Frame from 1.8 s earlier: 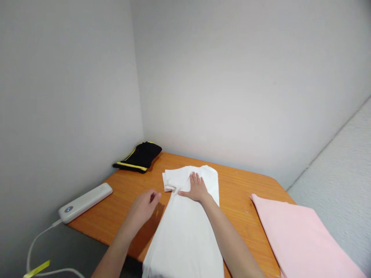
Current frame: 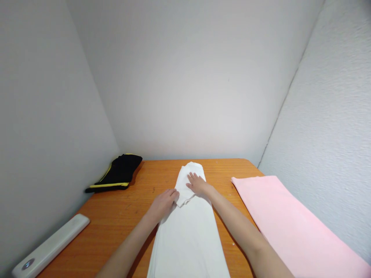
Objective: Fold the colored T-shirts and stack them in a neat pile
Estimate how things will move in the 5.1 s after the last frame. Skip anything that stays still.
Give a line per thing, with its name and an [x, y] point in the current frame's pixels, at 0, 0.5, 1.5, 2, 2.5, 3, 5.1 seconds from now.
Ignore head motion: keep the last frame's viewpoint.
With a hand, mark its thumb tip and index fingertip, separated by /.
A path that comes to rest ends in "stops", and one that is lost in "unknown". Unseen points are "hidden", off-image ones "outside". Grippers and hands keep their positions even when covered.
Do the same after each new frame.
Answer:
white T-shirt: [188, 220] [190, 221] [192, 220] [191, 227] [191, 227] [191, 227] [191, 253]
left hand: [172, 201]/[180, 197] [172, 203]/[181, 194] [185, 206]/[187, 193] [186, 199]/[185, 186] [184, 231]/[184, 210] [198, 220]/[199, 203] outside/[143, 268]

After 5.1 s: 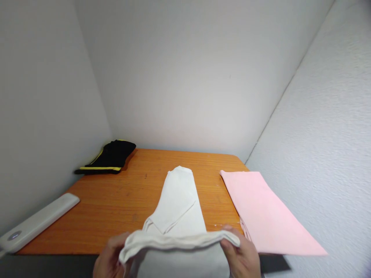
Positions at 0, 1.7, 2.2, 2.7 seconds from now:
white T-shirt: [179, 228] [176, 206] [185, 208] [217, 221]
left hand: [131, 249]/[133, 239] [171, 220]/[171, 208] unknown
right hand: [222, 240]/[218, 244] [182, 222]/[185, 198] [194, 239]/[210, 224] [238, 238]/[241, 233]

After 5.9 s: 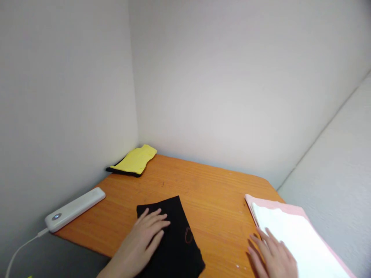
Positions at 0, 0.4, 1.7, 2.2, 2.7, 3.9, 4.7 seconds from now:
black T-shirt with heart logo: [171, 239] [161, 249] [183, 269] outside outside [190, 236] [191, 231]
left hand: [157, 238]/[169, 228] outside/[194, 253] outside/[155, 252] [86, 268]/[94, 247] [84, 229]/[76, 211] [188, 190]/[186, 182] unknown

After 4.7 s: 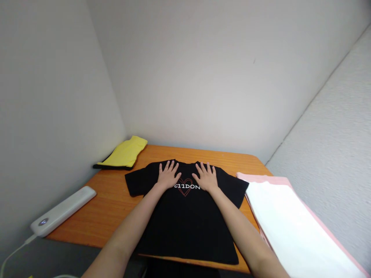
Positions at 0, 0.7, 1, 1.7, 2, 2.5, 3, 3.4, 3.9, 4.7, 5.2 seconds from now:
black T-shirt with heart logo: [187, 212] [185, 212] [181, 210] [180, 210] [183, 209] [189, 213] [175, 218] [170, 222] [168, 225] [167, 222] [178, 216]
right hand: [193, 174]/[197, 165] [191, 176]/[194, 165] [180, 184]/[183, 174] [211, 168]/[214, 165] [216, 172]/[219, 172] [218, 173]/[221, 172] [195, 153]/[199, 149] [163, 163]/[167, 160] [172, 172]/[180, 170] [155, 170]/[156, 165] [181, 192]/[189, 175]

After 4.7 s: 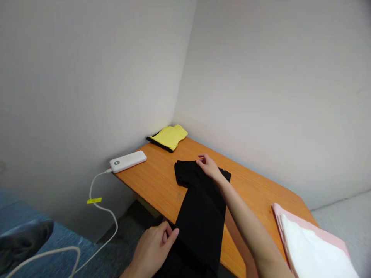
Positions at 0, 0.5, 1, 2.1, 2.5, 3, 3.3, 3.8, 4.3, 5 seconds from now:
black T-shirt with heart logo: [203, 210] [210, 210] [217, 216] [215, 215] [216, 211] [221, 213] stops
left hand: [177, 229]/[171, 242] [190, 236]/[181, 248] [190, 171]/[186, 171] [217, 167]/[212, 169] [215, 175]/[214, 180] [215, 192]/[217, 181] [215, 186]/[217, 180] [195, 194]/[213, 191] [185, 247]/[212, 217] [206, 206]/[203, 207]
right hand: [197, 162]/[198, 157] [214, 191]/[222, 179] [200, 193]/[209, 166] [198, 198]/[203, 182] [195, 208]/[204, 193] [207, 223]/[212, 201] [205, 239]/[211, 208] [217, 253]/[222, 219] outside/[228, 237] [240, 221]/[239, 232]

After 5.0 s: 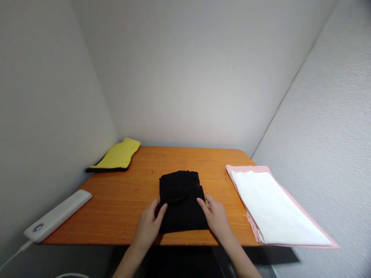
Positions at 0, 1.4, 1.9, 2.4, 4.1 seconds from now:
black T-shirt with heart logo: [181, 202] [181, 205] [259, 197] [280, 212] [257, 190]
yellow T-shirt: [118, 155] [118, 155] [118, 155] [118, 155] [138, 158]
left hand: [165, 207]/[165, 209] [171, 193]/[162, 197] [236, 183]/[223, 178] [261, 200]/[243, 191] [132, 151]/[136, 152]
right hand: [198, 200]/[202, 209] [198, 199]/[202, 198] [278, 194]/[275, 192] [292, 207]/[288, 201] [237, 198]/[235, 184]

